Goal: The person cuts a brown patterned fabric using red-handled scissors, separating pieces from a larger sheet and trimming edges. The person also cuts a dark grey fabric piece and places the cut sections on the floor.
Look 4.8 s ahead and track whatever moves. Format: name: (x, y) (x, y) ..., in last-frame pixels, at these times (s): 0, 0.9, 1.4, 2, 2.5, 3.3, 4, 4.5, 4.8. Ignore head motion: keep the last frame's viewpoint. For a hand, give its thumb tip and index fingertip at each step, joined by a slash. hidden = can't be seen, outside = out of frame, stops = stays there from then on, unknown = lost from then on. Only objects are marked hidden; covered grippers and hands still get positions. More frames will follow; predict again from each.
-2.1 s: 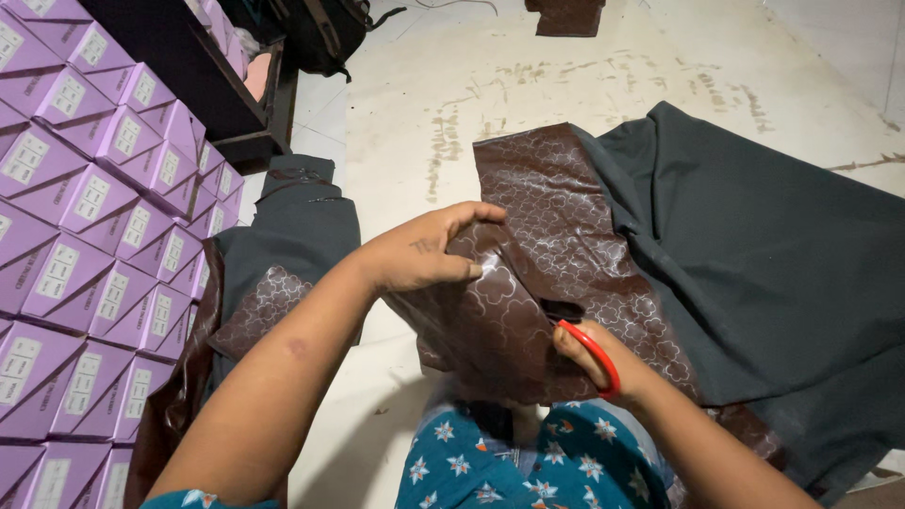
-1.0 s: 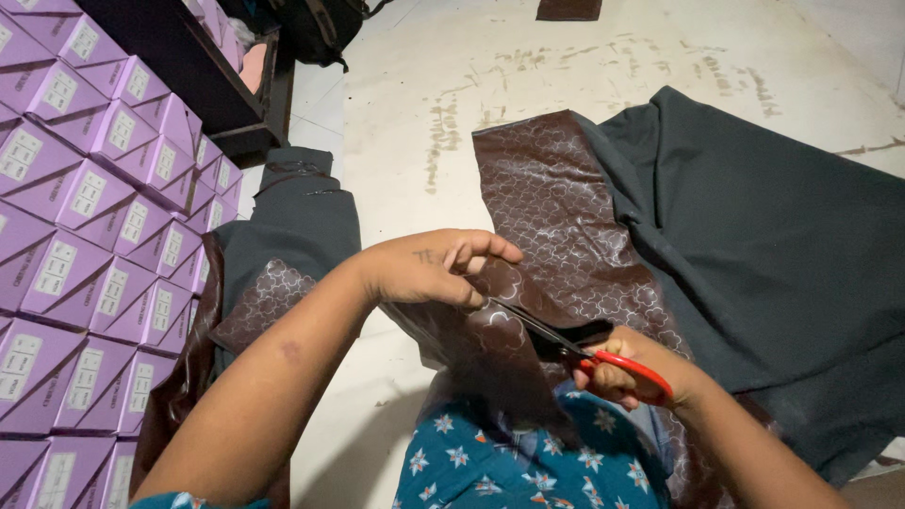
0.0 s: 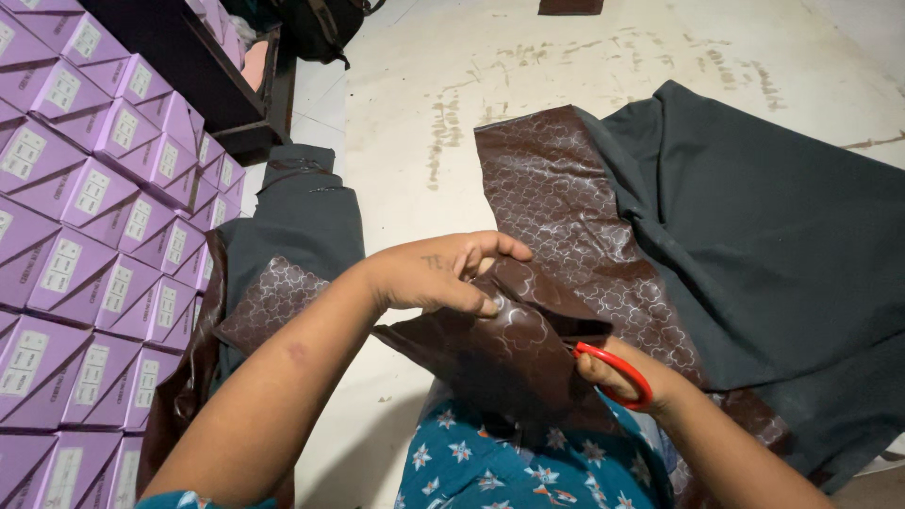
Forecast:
red-handled scissors: (583, 351) (583, 346) (583, 353) (570, 355) (573, 357) (544, 309) (528, 234) (512, 309) (596, 202)
brown patterned fabric piece: (509, 346) (512, 352) (517, 351) (527, 336) (517, 348) (462, 341) (422, 290) (402, 326) (482, 277)
left hand: (490, 310)/(530, 262) (510, 297)/(542, 243) (511, 300)/(543, 245) (512, 296)/(539, 234) (504, 301)/(540, 250) (438, 294)/(459, 255) (275, 223)/(304, 231) (226, 211)/(274, 241) (341, 240)/(382, 243)
right hand: (592, 363)/(567, 373) (585, 355)/(567, 375) (579, 363)/(567, 376) (572, 367)/(564, 390) (576, 369)/(574, 388) (532, 337)/(540, 325) (516, 244)/(514, 243) (492, 328)/(478, 302) (564, 245)/(563, 215)

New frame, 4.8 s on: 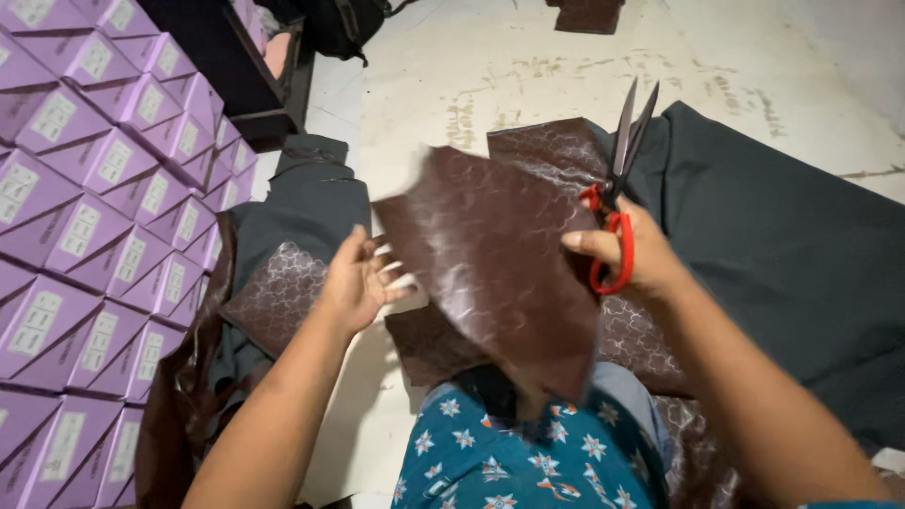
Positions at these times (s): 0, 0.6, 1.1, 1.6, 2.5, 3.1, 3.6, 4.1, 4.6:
red-handled scissors: (611, 202) (649, 198) (705, 182) (705, 172) (637, 249) (607, 249) (634, 230) (678, 245) (620, 266)
brown patterned fabric piece: (495, 269) (568, 326) (528, 241) (534, 256) (465, 275) (511, 281) (557, 268) (543, 308) (480, 264)
left hand: (358, 225)/(396, 233) (468, 300)/(491, 312) (426, 292)/(436, 269) (434, 287)/(442, 276) (409, 259)/(421, 232) (461, 337)/(451, 285) (451, 286)/(512, 326) (471, 281)/(478, 253) (427, 217)/(457, 146)
right hand: (578, 241)/(577, 214) (619, 261)/(597, 216) (666, 213)/(686, 191) (661, 205)/(678, 179) (612, 253)/(626, 250) (563, 257)/(565, 253) (612, 299)/(585, 263) (624, 275)/(612, 257) (604, 280)/(589, 291)

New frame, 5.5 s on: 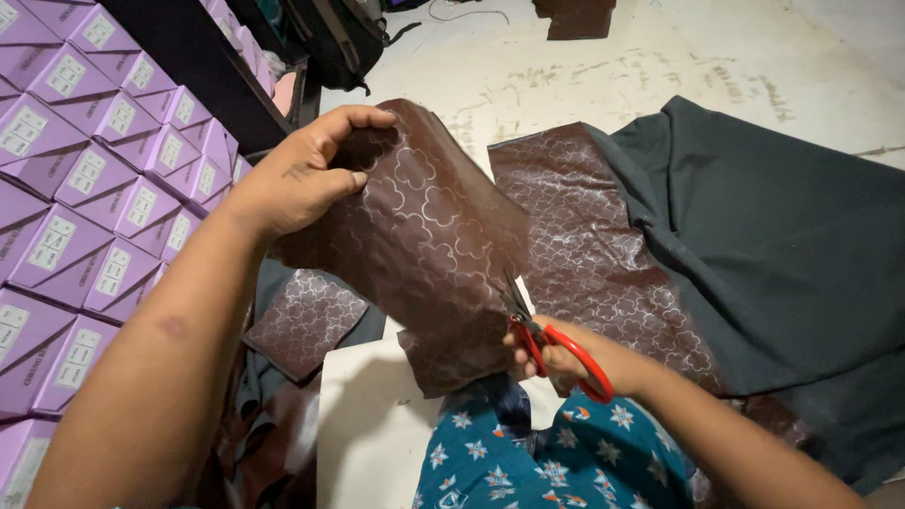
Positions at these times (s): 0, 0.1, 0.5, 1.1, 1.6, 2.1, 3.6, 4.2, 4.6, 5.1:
red-handled scissors: (530, 325) (528, 322) (523, 316) (524, 309) (534, 325) (535, 330) (531, 334) (544, 332) stops
brown patterned fabric piece: (417, 226) (411, 228) (409, 235) (412, 237) (413, 258) (413, 258) (431, 282) (453, 291) (460, 295) (463, 298)
left hand: (358, 180)/(394, 122) (356, 178)/(390, 122) (357, 186)/(386, 134) (361, 193)/(384, 144) (364, 198)/(396, 155) (378, 202)/(408, 157) (410, 234)/(439, 192) (439, 248)/(461, 195) (444, 251)/(469, 203) (451, 261)/(473, 210)
right hand: (543, 355)/(510, 345) (538, 350)/(507, 338) (528, 339)/(503, 335) (537, 314)/(516, 338) (545, 338)/(536, 354) (542, 353)/(536, 362) (531, 344)/(536, 366) (555, 326)/(541, 374) (544, 343)/(549, 369) (536, 349)/(550, 370)

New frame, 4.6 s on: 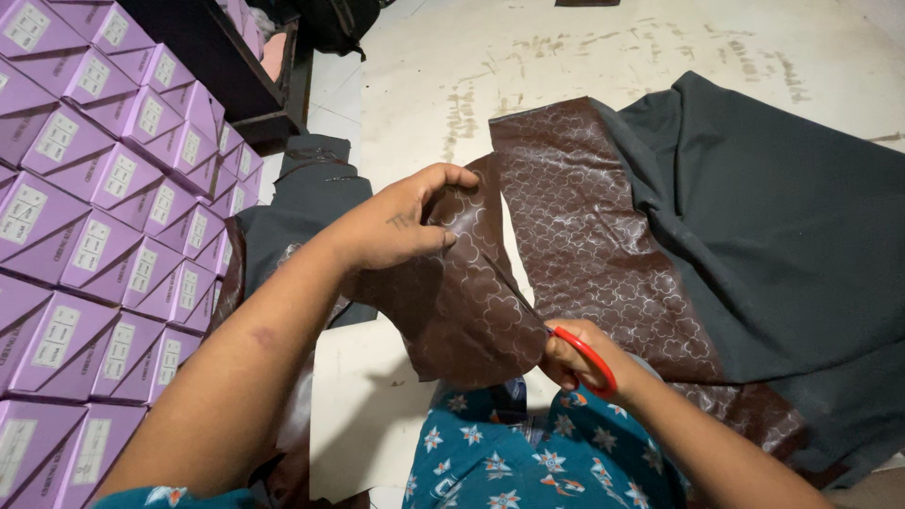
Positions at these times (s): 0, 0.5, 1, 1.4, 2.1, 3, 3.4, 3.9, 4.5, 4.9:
red-handled scissors: (554, 331) (551, 331) (551, 328) (551, 334) (536, 329) (536, 333) (539, 337) (546, 343) (547, 348) (547, 355)
brown patterned fabric piece: (464, 286) (467, 289) (482, 305) (484, 305) (489, 327) (497, 323) (505, 324) (508, 345) stops
left hand: (448, 238)/(477, 184) (456, 248)/(482, 193) (466, 263)/(497, 206) (471, 248)/(491, 208) (474, 276)/(499, 215) (488, 283)/(513, 223) (494, 293)/(522, 229) (490, 299)/(529, 243) (486, 304)/(528, 255) (483, 308)/(523, 258)
right hand: (552, 338)/(554, 362) (542, 342)/(554, 362) (555, 337)/(544, 360) (541, 344)/(550, 366) (534, 341)/(540, 358) (549, 345)/(524, 364) (558, 345)/(523, 367) (567, 356)/(539, 378) (564, 360)/(549, 379) (547, 369)/(551, 384)

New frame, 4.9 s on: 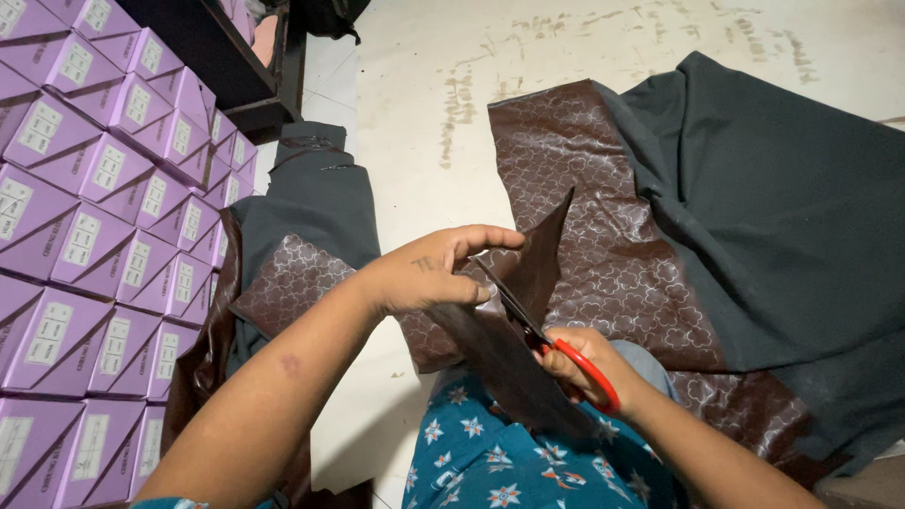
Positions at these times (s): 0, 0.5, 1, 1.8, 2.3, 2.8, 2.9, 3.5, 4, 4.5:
red-handled scissors: (546, 344) (548, 349) (549, 332) (584, 233) (559, 256) (557, 270) (565, 268) (559, 299) (566, 298) (553, 321)
brown patterned fabric piece: (509, 332) (509, 334) (500, 320) (513, 295) (513, 318) (505, 311) (454, 278) (286, 284) stops
small jagged brown fabric scraps: (428, 344) (428, 344) (428, 344) (428, 344) (428, 344) (428, 344) (428, 344) (428, 344) (457, 272) (472, 281)
left hand: (481, 295)/(521, 244) (487, 297)/(515, 238) (480, 293)/(494, 242) (441, 236)/(451, 205) (466, 252)/(490, 258) (472, 293)/(466, 301) (422, 265)/(416, 267) (425, 318)/(425, 341) (448, 291)/(441, 291) (466, 297)/(459, 296)
right hand: (546, 357)/(550, 372) (542, 358)/(541, 377) (522, 371)/(536, 339) (553, 255)/(549, 250) (523, 285)/(532, 277) (526, 286)/(531, 284) (539, 282)/(541, 291) (536, 318)/(543, 323) (543, 304)/(558, 296) (535, 331)/(546, 318)

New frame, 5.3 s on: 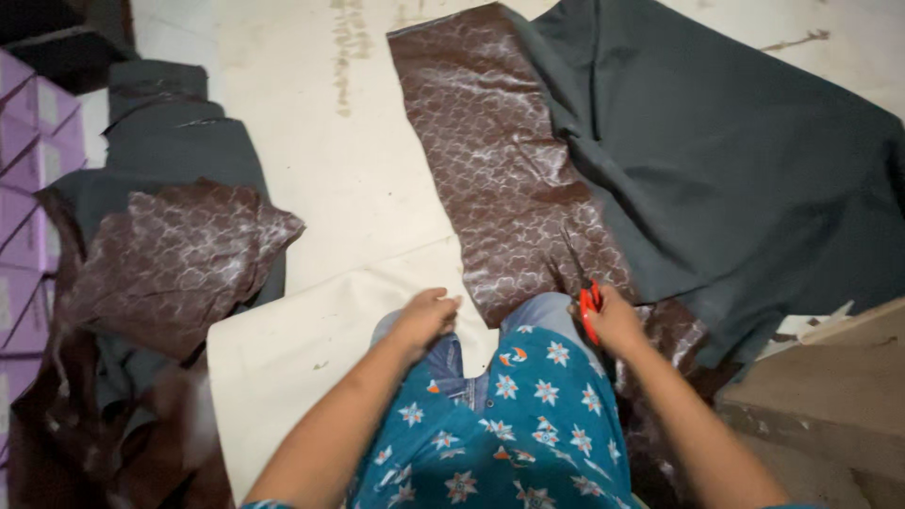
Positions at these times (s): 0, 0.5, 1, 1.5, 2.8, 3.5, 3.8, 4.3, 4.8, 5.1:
red-handled scissors: (588, 294) (623, 331) (646, 295) (660, 336) (694, 416) (765, 190) (673, 355) (676, 356) (668, 353) (720, 358)
large brown and dark grey fabric sheet: (629, 177) (653, 170) (622, 186) (633, 184) (634, 196) (654, 138) (662, 193) (618, 213) (616, 219) (614, 219)
left hand: (463, 296)/(452, 287) (508, 240)/(510, 236) (473, 293)/(474, 285) (537, 232)/(537, 244) (437, 304)/(431, 288) (505, 305)/(514, 314) (524, 309)/(528, 292) (451, 328)/(445, 302) (446, 326)/(437, 278) (592, 401)/(605, 343)
right hand: (569, 306)/(590, 294) (600, 319)/(619, 321) (640, 267)/(628, 268) (643, 313)/(653, 329) (683, 402)/(717, 407) (716, 159)/(727, 156) (626, 343)/(635, 337) (654, 342)/(647, 347) (643, 334)/(646, 345) (676, 349)/(693, 349)

